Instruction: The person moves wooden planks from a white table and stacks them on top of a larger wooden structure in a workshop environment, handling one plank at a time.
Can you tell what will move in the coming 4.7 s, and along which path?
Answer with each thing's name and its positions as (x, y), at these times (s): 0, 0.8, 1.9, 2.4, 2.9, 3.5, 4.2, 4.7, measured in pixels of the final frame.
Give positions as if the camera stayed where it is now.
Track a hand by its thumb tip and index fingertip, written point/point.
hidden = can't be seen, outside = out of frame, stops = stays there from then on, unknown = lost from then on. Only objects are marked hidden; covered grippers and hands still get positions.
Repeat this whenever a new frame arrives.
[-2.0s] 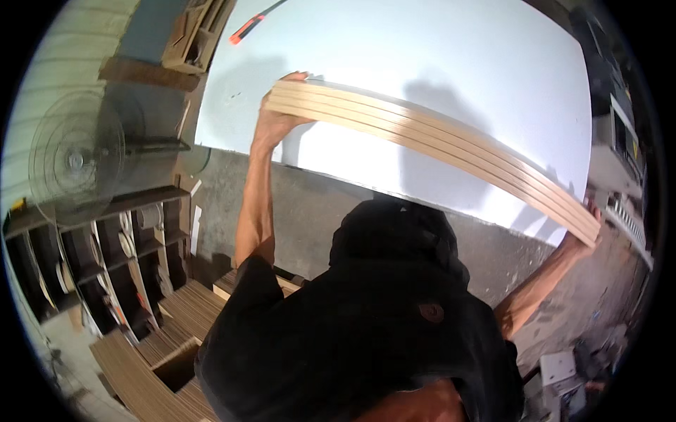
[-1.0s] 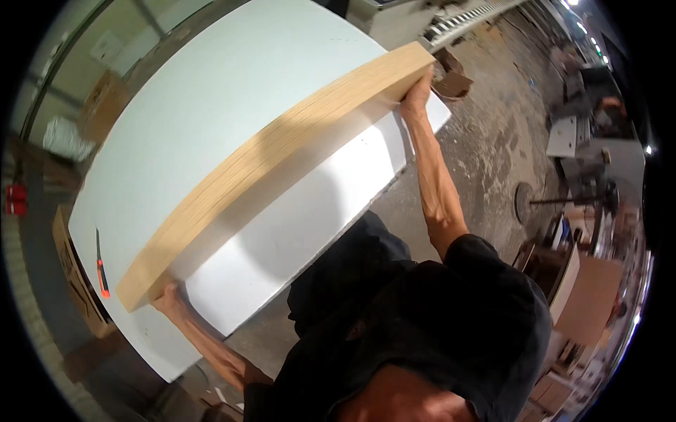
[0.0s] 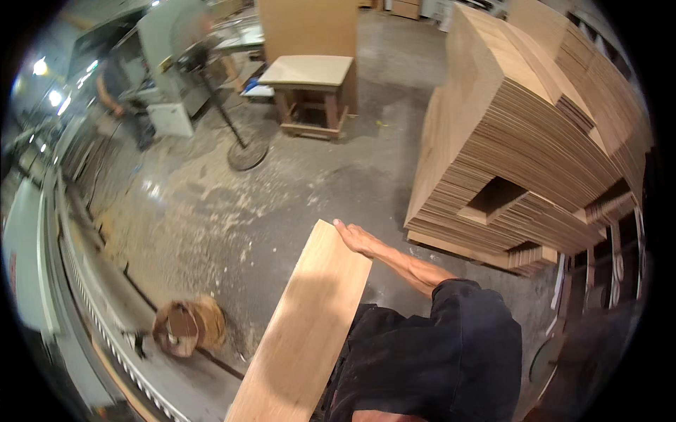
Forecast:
bundle of light wooden planks: (299, 338) (317, 105) (508, 26) (540, 67) (548, 89) (545, 64) stops
left hand: (224, 411)/(219, 402) (205, 138)/(206, 136) outside (504, 14)/(501, 22) (505, 21)/(503, 29) (483, 14)/(491, 18) stops
right hand: (337, 220)/(343, 238) (425, 83)/(426, 108) (623, 89)/(635, 120) (601, 101)/(607, 133) (597, 86)/(606, 115) (565, 101)/(592, 127) (553, 89)/(573, 109) (554, 89)/(570, 112)

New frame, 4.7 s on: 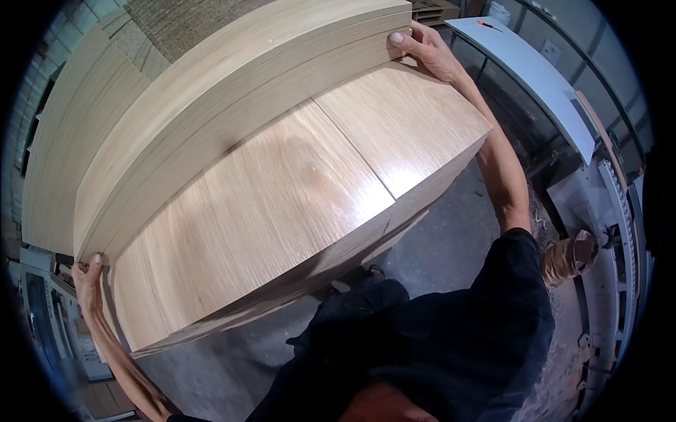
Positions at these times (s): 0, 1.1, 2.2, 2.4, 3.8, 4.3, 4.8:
bundle of light wooden planks: (211, 76) (176, 97) (209, 76) (209, 70) (224, 47) stops
left hand: (98, 257)/(94, 246) (111, 238)/(101, 224) (83, 234)/(77, 221) (83, 239)/(75, 225) (105, 298)/(85, 285) (511, 190)/(507, 181) (510, 142)/(505, 136)
right hand: (394, 40)/(383, 28) (423, 39)/(416, 37) (410, 2)/outside (409, 3)/outside (439, 114)/(423, 103) (493, 205)/(487, 206) (509, 151)/(504, 155)

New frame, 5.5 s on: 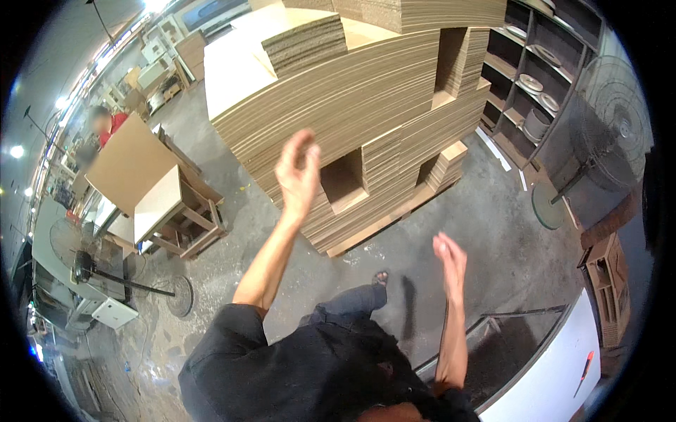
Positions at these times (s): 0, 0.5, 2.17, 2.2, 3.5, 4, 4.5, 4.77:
bundle of light wooden planks: (283, 23) (283, 23) (274, 30) (275, 29) (293, 45) (294, 46) hidden hidden
left hand: (316, 148)/(309, 132) (267, 50)/(239, 46) (275, 52)/(265, 49) (274, 52)/(264, 50) (282, 82)/(271, 78) (285, 80)/(269, 72) (404, 255)/(405, 253) (461, 303)/(460, 300)
right hand: (442, 244)/(441, 236) (375, 49)/(373, 39) (333, 36)/(335, 26) (333, 38)/(335, 27) (339, 57)/(343, 44) (346, 57)/(347, 44) (423, 266)/(422, 262) (526, 376)/(526, 371)

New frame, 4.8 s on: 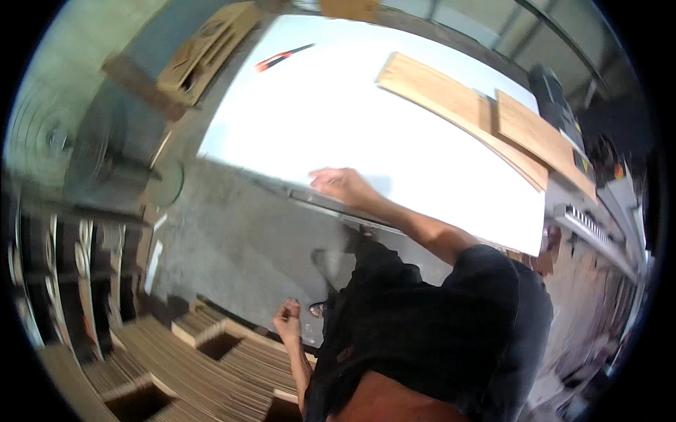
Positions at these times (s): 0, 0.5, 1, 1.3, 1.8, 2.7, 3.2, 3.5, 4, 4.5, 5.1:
light wooden plank: (463, 108) (463, 108) (463, 108) (463, 108) (470, 120) (448, 142) (450, 145) (447, 145) (448, 149) (451, 147) (471, 157)
light wooden plank: (544, 139) (541, 137) (472, 117) (465, 123) (492, 119) (467, 139) (463, 140) (459, 142) (458, 142) (456, 142) (473, 154)
light wooden plank: hidden hidden hidden hidden (634, 214) (634, 214) (634, 214) (634, 214) (634, 214) (634, 214) (582, 174)
left hand: (299, 304)/(297, 301) (357, 165)/(356, 157) (378, 94)/(369, 74) (372, 86)/(363, 70) (375, 76)/(371, 75) (347, 95)/(330, 104) (334, 122)/(333, 100) (326, 118)/(324, 106) (320, 115)/(320, 106) (309, 103)/(309, 101) (353, 81)/(344, 75)
right hand: (323, 190)/(318, 188) (534, 153)/(527, 154) (418, 129)/(421, 126) (414, 129)/(408, 132) (525, 160)/(538, 168) (510, 177)/(524, 183) (510, 214)/(532, 191) (506, 211)/(522, 194) (508, 205)/(520, 193) (527, 197)/(522, 197) (559, 171)/(567, 172)

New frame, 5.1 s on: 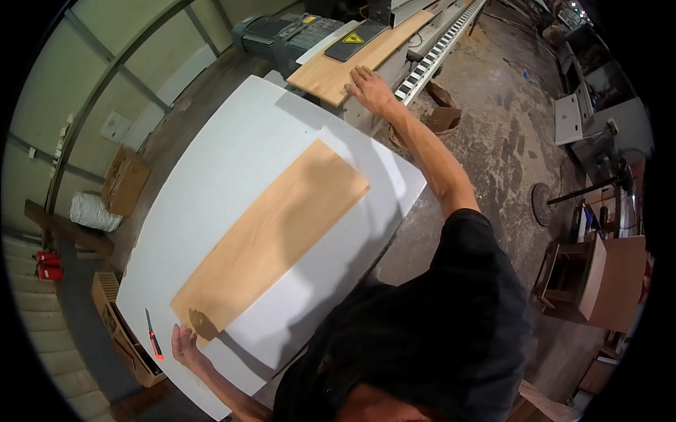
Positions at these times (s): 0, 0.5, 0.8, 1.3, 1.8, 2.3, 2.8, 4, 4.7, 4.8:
light wooden plank: (270, 241) (270, 241) (270, 241) (270, 241) (270, 241) (289, 310) (250, 300) (246, 288) (260, 282) (251, 280)
light wooden plank: (267, 237) (267, 237) (267, 237) (267, 237) (267, 237) (290, 314) (255, 306) (250, 293) (264, 287) (256, 285)
light wooden plank: (361, 58) (329, 88) (311, 96) (291, 124) (249, 238) (271, 329) (251, 322) (235, 330) (247, 336) (247, 335)
left hand: (184, 331)/(179, 325) (235, 215)/(230, 212) (253, 168)/(252, 170) (218, 232)/(215, 230) (193, 314)/(183, 315) (212, 330)/(203, 322) (213, 364)/(193, 352) (208, 368)/(186, 358) (203, 377)/(184, 365) (201, 371)/(191, 363)
right hand: (346, 87)/(353, 70) (372, 64)/(379, 50) (373, 58)/(381, 46) (370, 53)/(379, 54) (335, 166)/(348, 151) (422, 240)/(424, 242) (429, 160)/(398, 157) (377, 158)/(363, 150) (370, 174)/(347, 160) (365, 171)/(347, 156)

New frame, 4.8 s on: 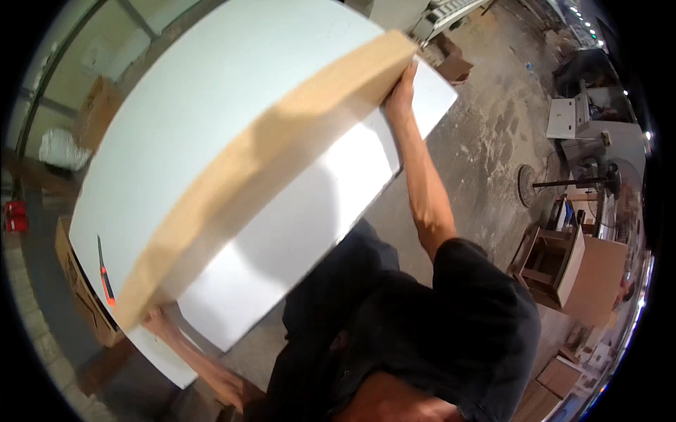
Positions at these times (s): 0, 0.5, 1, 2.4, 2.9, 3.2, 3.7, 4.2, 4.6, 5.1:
light wooden plank: (245, 153) (295, 193) (415, 197) (567, 336) hidden outside outside outside outside outside
light wooden plank: (251, 160) (294, 200) (416, 201) (570, 331) hidden hidden outside outside outside outside
light wooden plank: (261, 172) (281, 224) (427, 206) (578, 324) hidden hidden outside outside outside outside
left hand: (147, 301)/(136, 289) (134, 263)/(120, 240) (323, 128)/(304, 104) (598, 217)/(597, 220) unknown
right hand: (417, 62)/(392, 48) (527, 141)/(502, 113) (527, 247)/(514, 239) unknown

